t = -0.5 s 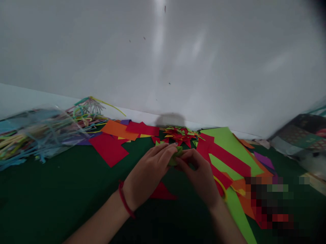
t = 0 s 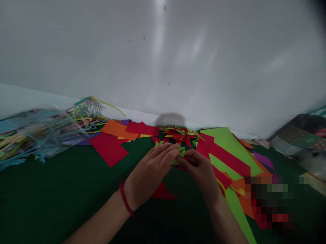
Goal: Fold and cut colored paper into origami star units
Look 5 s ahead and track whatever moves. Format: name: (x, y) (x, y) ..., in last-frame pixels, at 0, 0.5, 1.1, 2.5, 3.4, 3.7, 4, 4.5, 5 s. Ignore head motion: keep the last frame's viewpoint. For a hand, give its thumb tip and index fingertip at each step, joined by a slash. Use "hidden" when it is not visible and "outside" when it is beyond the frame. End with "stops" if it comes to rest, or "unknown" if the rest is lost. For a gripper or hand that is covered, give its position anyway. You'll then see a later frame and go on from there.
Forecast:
folded green paper unit: (177, 155) (175, 153) (171, 150) (151, 163) (151, 163) (151, 163) (151, 163) (151, 163) (152, 159)
folded red paper unit: hidden (156, 178) (156, 178) (156, 178) (161, 186) (164, 196) (161, 201) (167, 201) (182, 179)
red paper scrap: (162, 192) (162, 192) (162, 192) (156, 193) (182, 176) (182, 176) (182, 176) (182, 176) hidden
left hand: (171, 163)/(181, 153) (170, 156)/(171, 155) (168, 153)/(167, 157) (152, 147)/(159, 141) (152, 180)/(154, 180) (158, 186)/(162, 184) (159, 184)/(158, 182) (165, 199)/(164, 198) (154, 165)/(152, 154)
right hand: (179, 158)/(181, 159) (180, 156)/(182, 157) (181, 156)/(178, 161) (159, 200)/(157, 192) (163, 191)/(166, 171) (168, 187)/(169, 187) (164, 193)/(165, 188) (166, 196)/(167, 193) (184, 174)/(184, 176)

